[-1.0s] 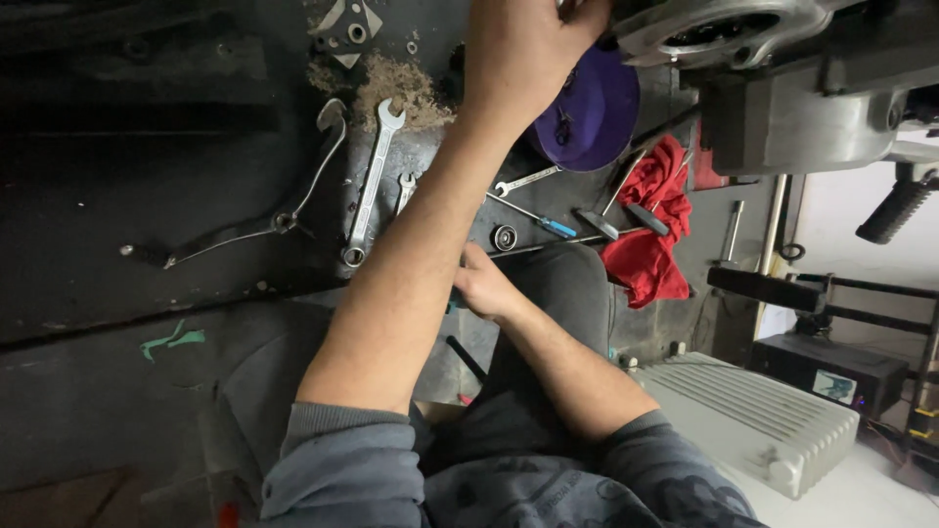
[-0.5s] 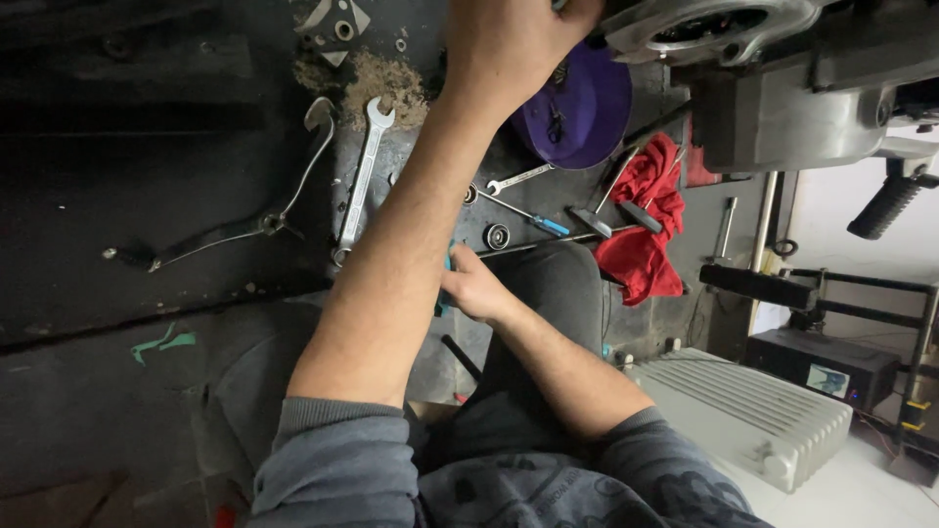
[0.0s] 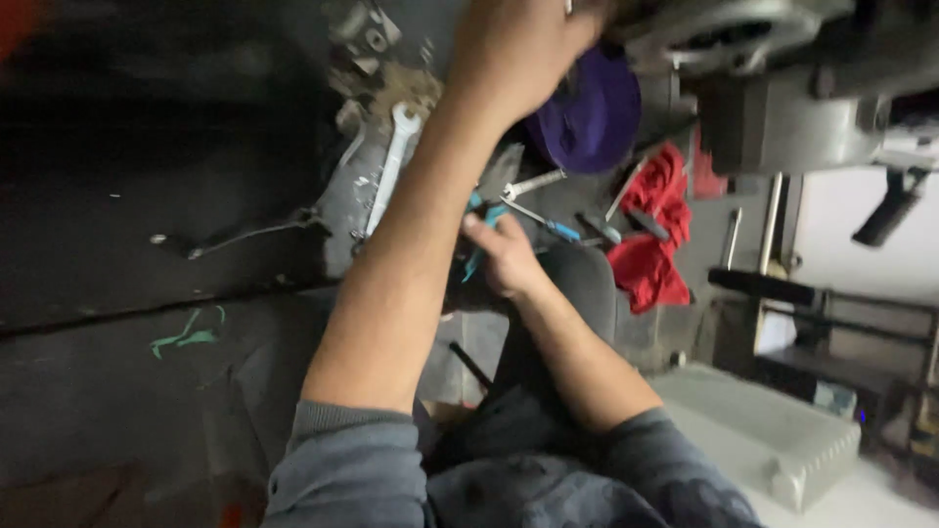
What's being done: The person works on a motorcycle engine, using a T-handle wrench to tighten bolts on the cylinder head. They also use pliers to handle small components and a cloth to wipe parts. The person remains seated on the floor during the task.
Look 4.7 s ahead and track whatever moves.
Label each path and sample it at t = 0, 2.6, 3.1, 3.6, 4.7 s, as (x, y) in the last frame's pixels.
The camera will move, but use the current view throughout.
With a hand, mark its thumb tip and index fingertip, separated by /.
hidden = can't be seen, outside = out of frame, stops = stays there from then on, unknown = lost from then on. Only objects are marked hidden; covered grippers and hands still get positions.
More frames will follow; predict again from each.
teal-handled pliers: (486, 217) hidden hidden hidden (485, 240)
left hand: (606, 1)/outside (526, 62)/(494, 44) (534, 63)/(506, 35) (531, 63)/(499, 41) (597, 16)/(576, 0)

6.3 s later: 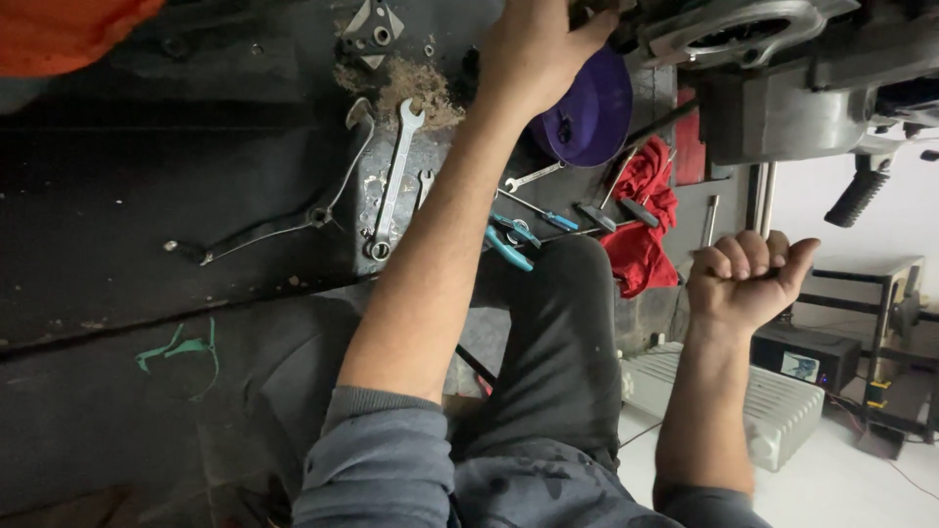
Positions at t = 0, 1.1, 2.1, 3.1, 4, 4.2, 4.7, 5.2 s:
left hand: (609, 19)/outside (635, 3)/outside outside outside outside/(619, 2) outside/(622, 9) outside outside
right hand: (821, 245)/(775, 274) (813, 244)/(772, 272) (806, 245)/(767, 273) stops

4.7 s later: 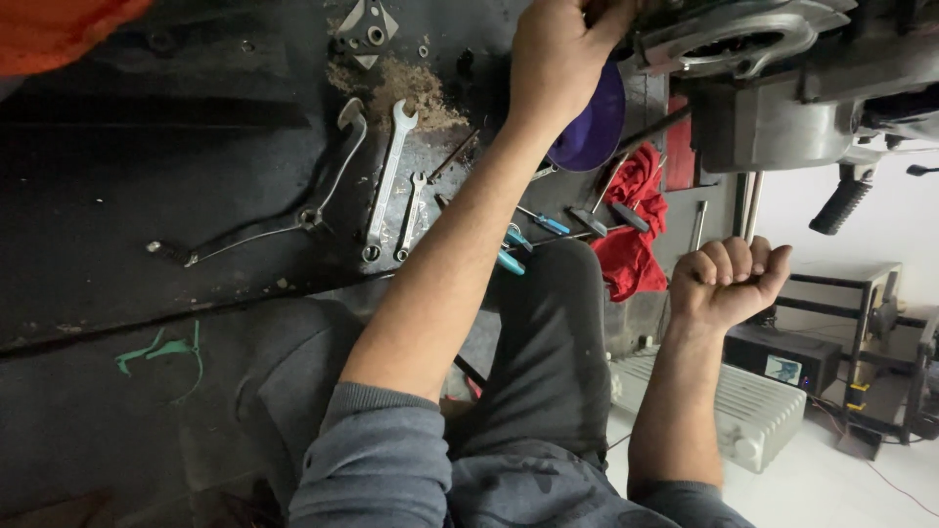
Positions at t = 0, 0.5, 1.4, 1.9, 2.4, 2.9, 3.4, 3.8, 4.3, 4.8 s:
left hand: (631, 2)/outside (632, 4)/(622, 1) (631, 6)/outside outside/(620, 4) (576, 14)/outside (565, 30)/(585, 48) (617, 7)/(620, 63) (617, 10)/(627, 21) (573, 21)/(587, 38) (571, 10)/(566, 25)

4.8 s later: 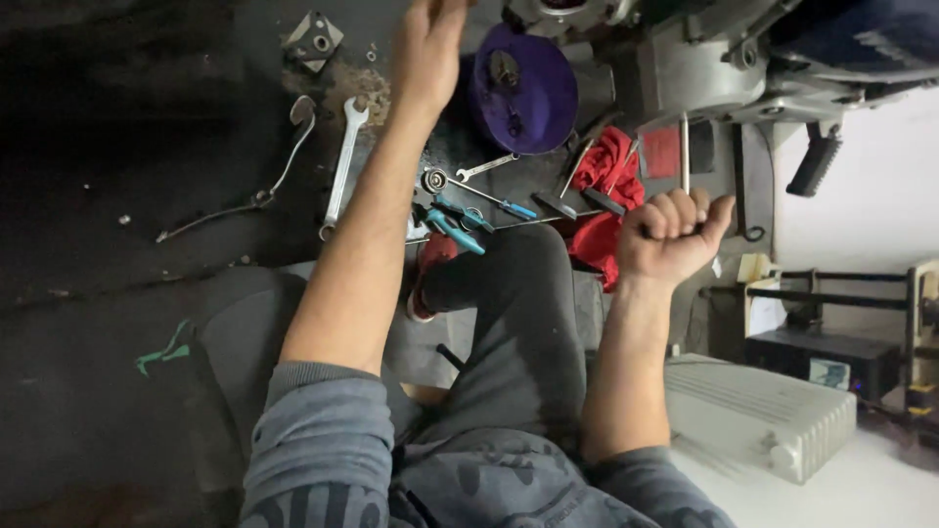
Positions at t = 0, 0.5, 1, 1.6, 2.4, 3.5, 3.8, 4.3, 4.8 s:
left hand: outside/(464, 11) (482, 1)/(466, 12) outside outside outside outside outside stops
right hand: (737, 198)/(703, 221) (733, 207)/(698, 193) (636, 226)/(659, 209) (648, 207)/(662, 221) (652, 207)/(666, 222) (667, 208)/(671, 228) (662, 208)/(668, 225) (641, 216)/(657, 220) (645, 228)/(657, 221)

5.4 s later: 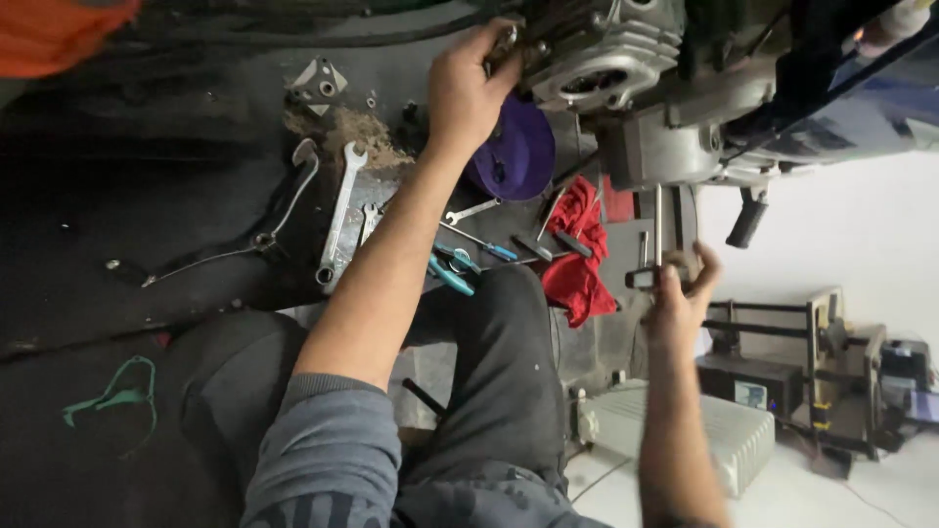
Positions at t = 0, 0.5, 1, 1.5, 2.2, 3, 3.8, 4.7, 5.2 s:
right hand: (665, 265)/(675, 241) (671, 261)/(683, 257) (643, 262)/(642, 258) (673, 275)/(668, 236) (654, 261)/(665, 257) (684, 261)/(661, 235) (667, 260)/(671, 260) (658, 258)/(665, 255) (659, 257)/(665, 254)

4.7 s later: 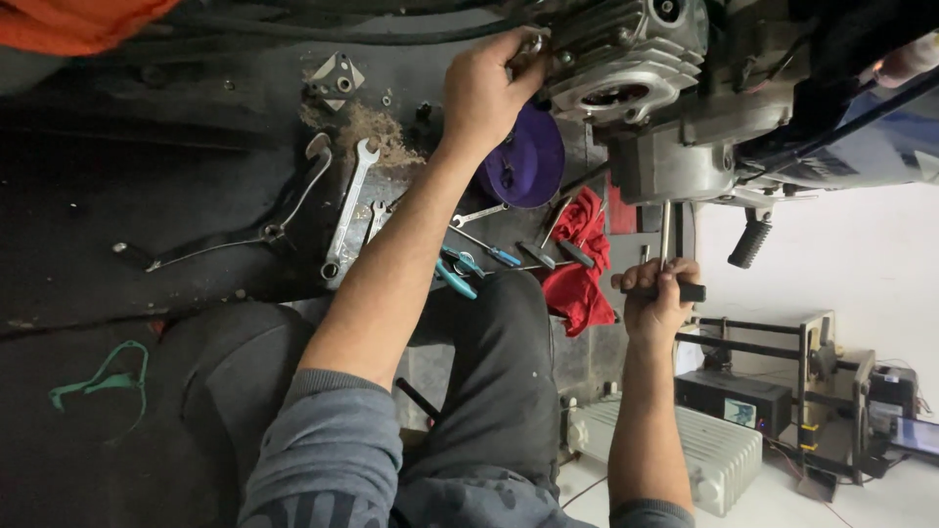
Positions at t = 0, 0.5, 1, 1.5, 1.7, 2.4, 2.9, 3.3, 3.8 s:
right hand: (665, 272)/(672, 270) (666, 272)/(672, 269) (666, 272)/(671, 268) (661, 273)/(668, 270) (651, 274)/(658, 271) (680, 290)/(688, 266) (677, 278)/(684, 276) (678, 274)/(689, 272) (674, 274)/(691, 272)

